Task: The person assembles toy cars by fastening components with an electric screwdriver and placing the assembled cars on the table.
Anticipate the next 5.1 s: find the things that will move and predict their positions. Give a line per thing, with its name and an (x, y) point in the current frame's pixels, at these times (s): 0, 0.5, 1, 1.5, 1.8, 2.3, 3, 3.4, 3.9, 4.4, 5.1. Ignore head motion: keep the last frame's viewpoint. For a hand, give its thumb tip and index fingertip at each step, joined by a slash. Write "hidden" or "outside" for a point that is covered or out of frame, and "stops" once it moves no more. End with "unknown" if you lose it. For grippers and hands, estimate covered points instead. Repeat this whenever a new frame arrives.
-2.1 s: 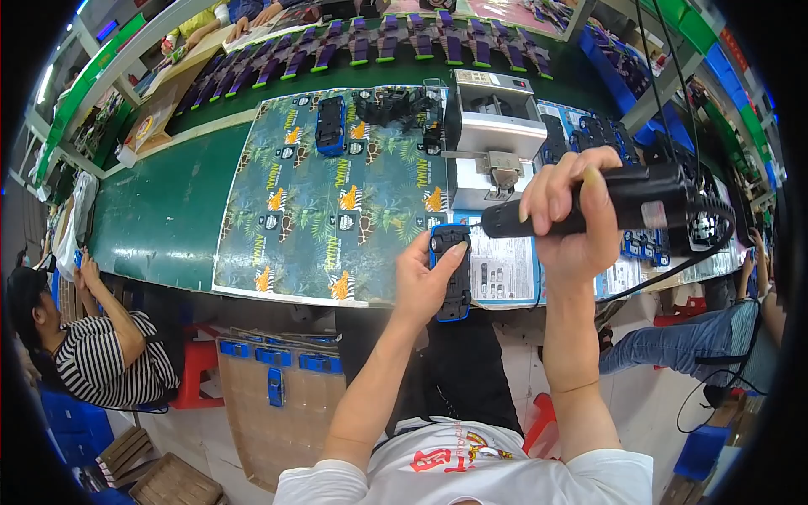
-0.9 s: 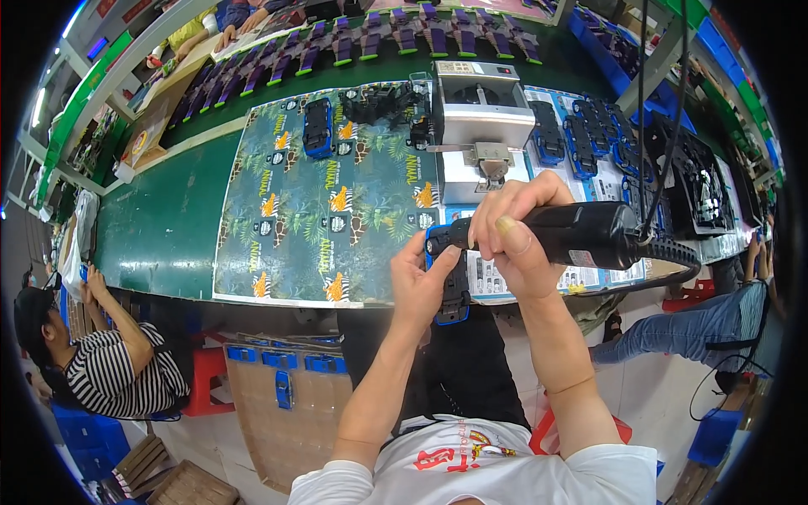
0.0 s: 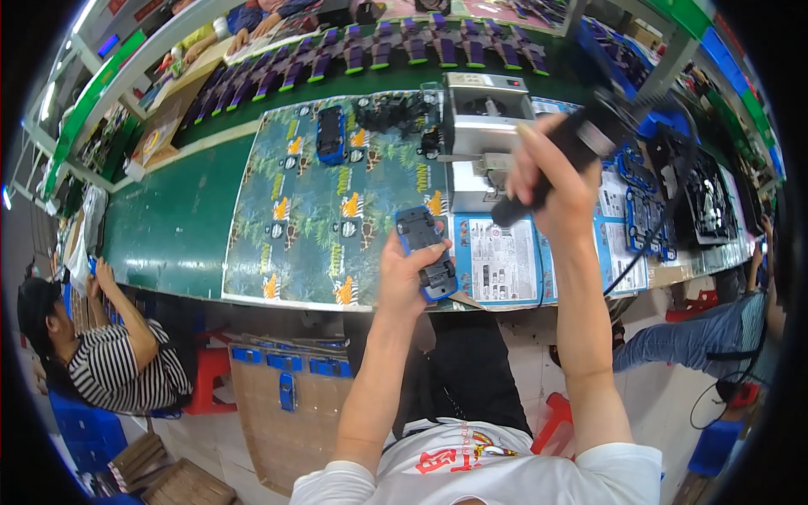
black electric screwdriver: (571, 149) (543, 248) (540, 254) (544, 275) (615, 283) (618, 283) (646, 338) (686, 312) (588, 152) (587, 160) (572, 226)
blue toy car: (425, 254) (409, 253) (415, 236) (433, 253) (468, 237) (149, 235) stops
blue toy car: hidden hidden hidden hidden (644, 218) (644, 218) (636, 224) (555, 250) (455, 267) (455, 272) (463, 276)
left hand: (439, 248)/(427, 219) (440, 246)/(427, 220) (437, 244)/(430, 220) (417, 226)/(433, 222) (458, 272)/(445, 208) (340, 263)/(334, 228) (640, 218)/(615, 200) (540, 227)/(534, 221) (447, 236)/(454, 239) (466, 251)/(464, 236) (478, 257)/(474, 240)
right hand: (527, 135)/(534, 146) (499, 252)/(507, 241) (469, 280)/(492, 260) (487, 308)/(500, 275) (614, 304)/(603, 265) (582, 303)/(589, 281) (606, 362)/(616, 335) (664, 323)/(668, 299) (535, 125)/(543, 135) (556, 130)/(559, 139) (505, 210)/(529, 210)

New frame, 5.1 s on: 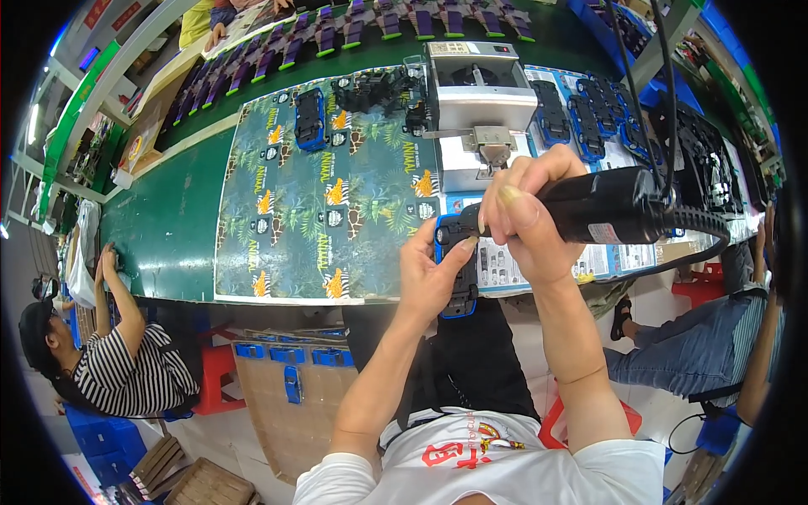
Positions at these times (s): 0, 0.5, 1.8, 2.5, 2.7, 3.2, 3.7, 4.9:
black electric screwdriver: (574, 210) (585, 219) (596, 229) (552, 247) (553, 241) (544, 243) (647, 253) (704, 306)
blue toy car: (456, 265) (462, 270) (427, 242) (434, 242) (431, 241) (440, 255) (438, 254) (179, 173)
blue toy car: hidden hidden hidden (587, 189) (587, 189) (587, 189) (587, 189) (590, 216)
left hand: (473, 242)/(468, 223) (473, 245)/(468, 226) (437, 228)/(415, 199) (441, 225)/(432, 202) (439, 224)/(432, 202) (425, 212)/(437, 204) (367, 181)/(430, 172) (596, 201)/(560, 192)
right hand: (497, 194)/(524, 192) (525, 211)/(542, 202) (560, 226)/(557, 214) (465, 276)/(489, 258) (463, 272)/(494, 251) (466, 272)/(492, 253) (617, 259)/(618, 230) (700, 314)/(698, 289)

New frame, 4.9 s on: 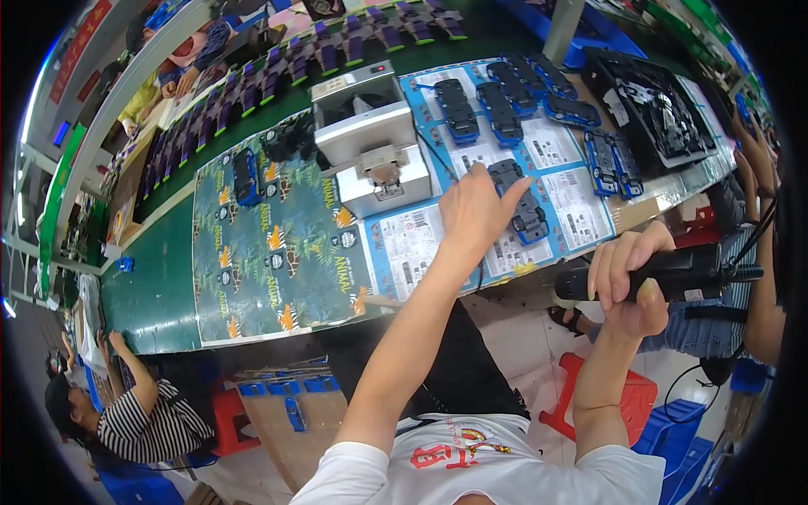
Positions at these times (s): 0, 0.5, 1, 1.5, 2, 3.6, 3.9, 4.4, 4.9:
black electric screwdriver: (650, 275) (620, 264) (510, 261) (440, 129) (376, 102) (410, 227) (402, 223) (420, 122) (393, 129)
blue toy car: (518, 202) (407, 275) (352, 303) (348, 292) (353, 291) (343, 299) (343, 303) (309, 285) (301, 282)
left hand: (522, 185)/(485, 186) (399, 237)/(417, 233) (380, 273)/(385, 265) (376, 255)/(384, 254) (386, 259)/(387, 249) (385, 257)/(385, 248) (382, 254)/(385, 248) (345, 263)/(336, 234) (355, 261)/(330, 218)
right hand: (643, 287)/(639, 257) (625, 270)/(610, 242) (511, 268)/(502, 234) (390, 117)/(406, 106) (323, 111)/(344, 118) (332, 251)/(358, 223) (318, 262)/(337, 229) (352, 120)/(368, 116) (340, 123)/(362, 139)

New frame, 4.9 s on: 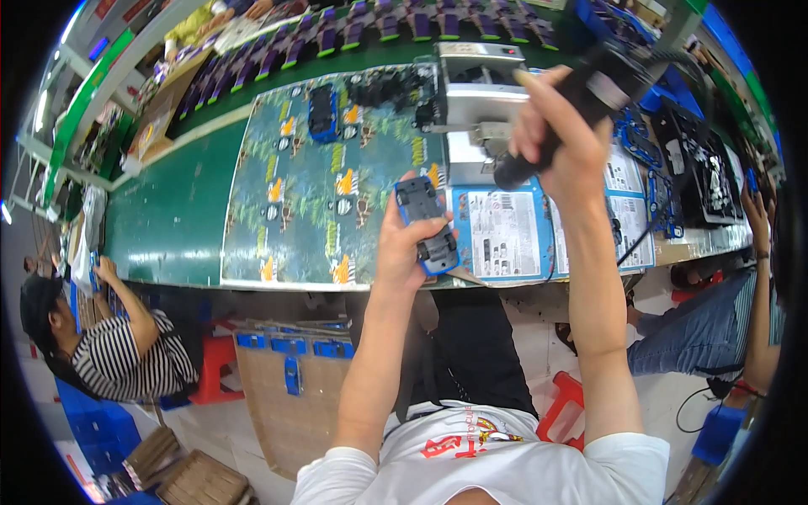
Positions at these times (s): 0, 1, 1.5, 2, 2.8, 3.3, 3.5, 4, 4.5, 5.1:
black electric screwdriver: (574, 111) (529, 222) (529, 236) (608, 242) (602, 243) (630, 262) (675, 288) (694, 290) (635, 266) (618, 183)
blue toy car: (427, 226) (364, 242) (365, 259) (402, 259) (304, 228) (113, 196) stops
blue toy car: (614, 231) (614, 231) (614, 231) (614, 231) (614, 231) (614, 231) (614, 231) (643, 221) (440, 279) (412, 247)
left hand: (441, 224)/(415, 175) (448, 215)/(435, 178) (433, 196)/(442, 191) (366, 185)/(441, 183) (370, 254)/(361, 190) (438, 253)/(433, 230) (559, 232)/(548, 208) (600, 215)/(580, 195) (404, 233)/(448, 249) (428, 229)/(436, 233)
right hand: (530, 85)/(535, 107) (513, 229)/(515, 213) (503, 243)/(509, 230) (595, 235)/(592, 222) (589, 226)/(593, 222) (632, 255)/(627, 241) (680, 292)/(673, 270) (684, 293)/(680, 273) (650, 262)/(637, 247) (625, 157)/(620, 150)

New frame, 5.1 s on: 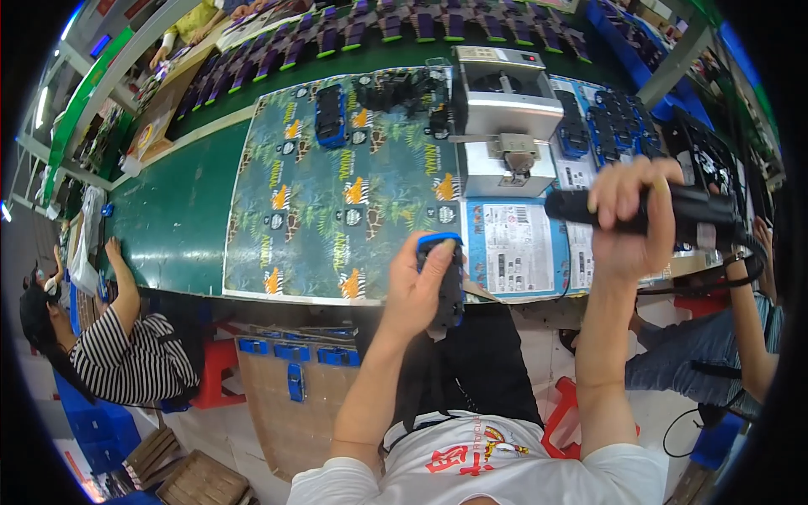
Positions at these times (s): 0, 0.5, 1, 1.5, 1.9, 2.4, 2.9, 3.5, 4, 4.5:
black electric screwdriver: (646, 212) (589, 109) (602, 215) (560, 244) (571, 241) (640, 233) (616, 132) (603, 235) (570, 225) (561, 237)
blue toy car: (442, 280) (450, 263) (447, 271) (449, 271) (452, 274) (448, 260) (430, 241) (429, 243) (431, 241) (437, 243)
left hand: (446, 246)/(453, 249) (447, 228)/(455, 232) (459, 241)/(457, 230) (462, 244)/(459, 229) (464, 243)/(460, 228) (429, 218)/(432, 214) (420, 233)/(405, 202) (439, 232)/(406, 186) (441, 233)/(413, 189) (444, 227)/(425, 196)
right hand: (656, 187)/(650, 178) (528, 88)/(542, 102) (581, 193)/(573, 179) (473, 234)/(505, 219) (485, 231)/(516, 218) (609, 207)/(603, 194) (562, 106)/(567, 120) (583, 218)/(570, 213) (509, 223)/(517, 220) (491, 254)/(512, 240)

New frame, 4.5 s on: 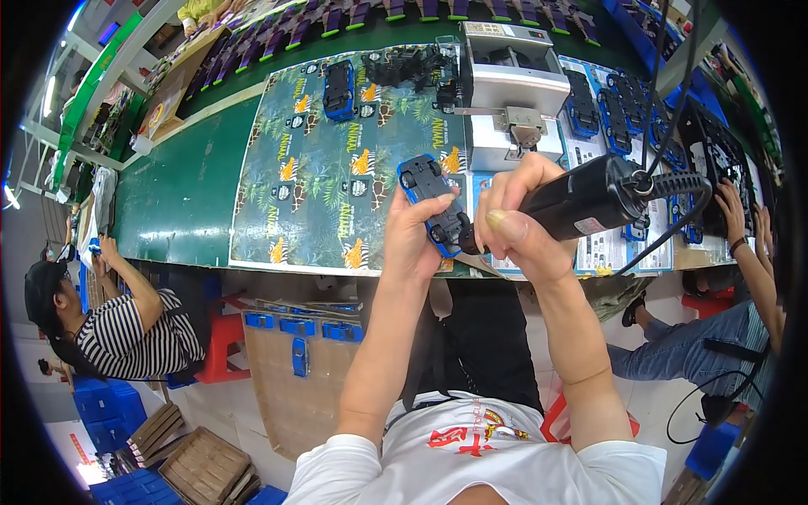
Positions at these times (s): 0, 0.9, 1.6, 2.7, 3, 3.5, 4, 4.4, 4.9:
black electric screwdriver: (562, 206) (594, 242) (589, 242) (611, 212) (611, 209) (658, 256) (717, 310) (712, 258) (602, 99)
blue toy car: (434, 207) (454, 236) (487, 240) (396, 224) (217, 205) (136, 200) stops
blue toy car: (636, 227) (636, 227) (636, 227) (636, 227) (636, 227) (636, 227) (660, 213) (541, 235) (453, 230)
left hand: (448, 200)/(430, 168) (412, 178)/(434, 170) (389, 174)/(442, 172) (453, 233)/(446, 176) (295, 232)/(268, 178) (509, 258)/(513, 234) (647, 204)/(621, 181) (471, 191)/(481, 192) (457, 200)/(459, 197)
right hand: (488, 219)/(512, 208) (531, 247)/(542, 223) (513, 241)/(536, 214) (593, 190)/(599, 183) (600, 186)/(602, 181) (640, 246)/(645, 232) (700, 312)/(699, 287) (707, 242)/(705, 229) (536, 69)/(550, 84)

